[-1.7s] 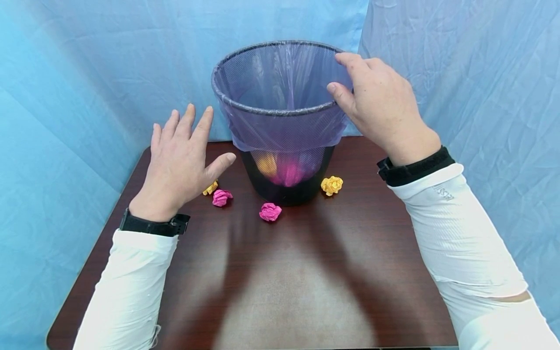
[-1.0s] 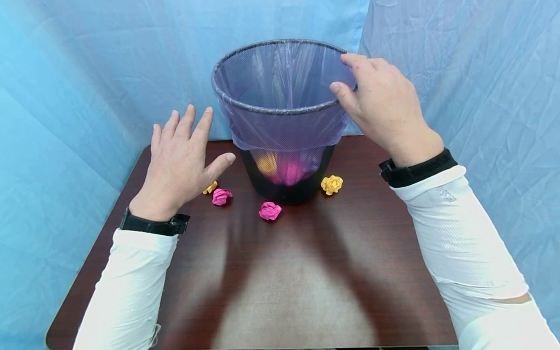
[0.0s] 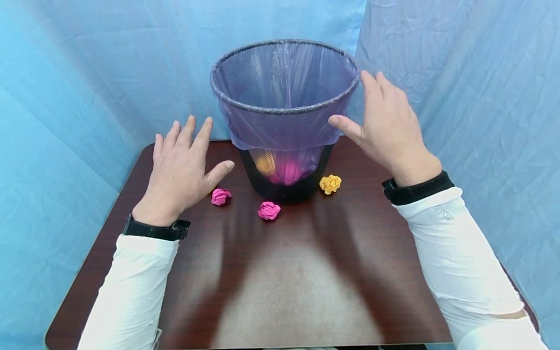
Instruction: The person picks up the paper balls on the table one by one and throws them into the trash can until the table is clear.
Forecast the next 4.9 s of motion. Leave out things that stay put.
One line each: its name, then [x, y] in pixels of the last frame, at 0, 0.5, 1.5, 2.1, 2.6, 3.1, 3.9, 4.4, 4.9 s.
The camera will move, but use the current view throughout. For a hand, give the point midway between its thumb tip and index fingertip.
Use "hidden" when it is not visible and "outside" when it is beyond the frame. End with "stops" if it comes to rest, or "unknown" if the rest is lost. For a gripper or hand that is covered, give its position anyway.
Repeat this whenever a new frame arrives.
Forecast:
right hand: [350, 96] [349, 109] [345, 130] [340, 144] unknown

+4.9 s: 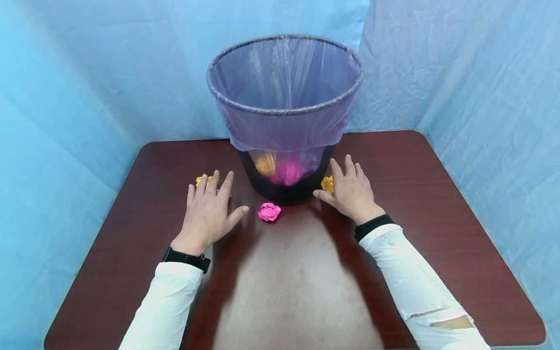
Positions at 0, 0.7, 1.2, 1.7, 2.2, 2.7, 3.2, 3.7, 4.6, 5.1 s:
yellow crumpled paper ball: [328, 184] [328, 184] [328, 184] [328, 184] [328, 188] [333, 181] [344, 165] [361, 138] [382, 76] [383, 43]

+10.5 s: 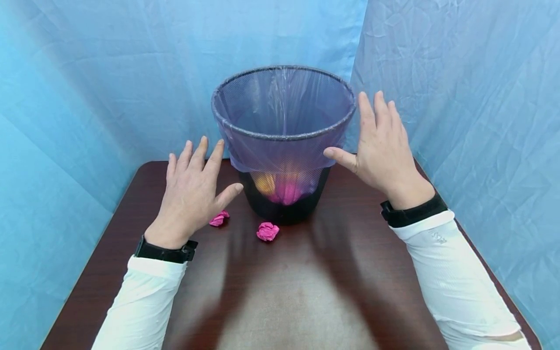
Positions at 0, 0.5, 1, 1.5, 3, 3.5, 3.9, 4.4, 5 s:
right hand: [346, 123] [345, 138] [341, 150] [338, 160] [333, 176] unknown

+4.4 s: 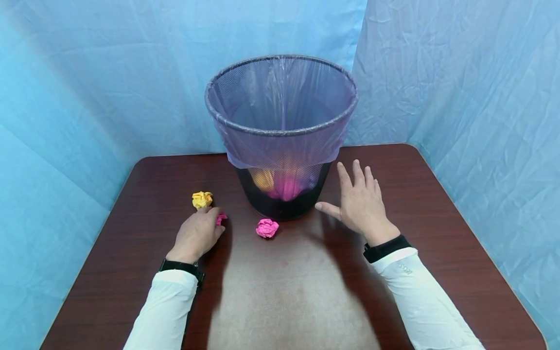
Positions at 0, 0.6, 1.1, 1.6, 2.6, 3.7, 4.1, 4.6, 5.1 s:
pink crumpled paper ball: [221, 218] [221, 221] [220, 222] [219, 223] [212, 200] [195, 161] [190, 146] [186, 127] [188, 101]
left hand: [225, 217] [222, 219] [222, 221] [221, 222] [218, 199] [202, 159] [198, 144] [195, 124] [194, 99]

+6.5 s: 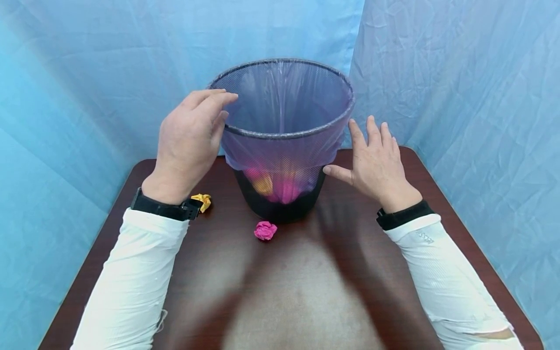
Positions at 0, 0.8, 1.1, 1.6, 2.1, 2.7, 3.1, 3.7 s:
left hand: [234, 104] [230, 102] [226, 100] [215, 108] [214, 131] [221, 162] [225, 173] [232, 186]

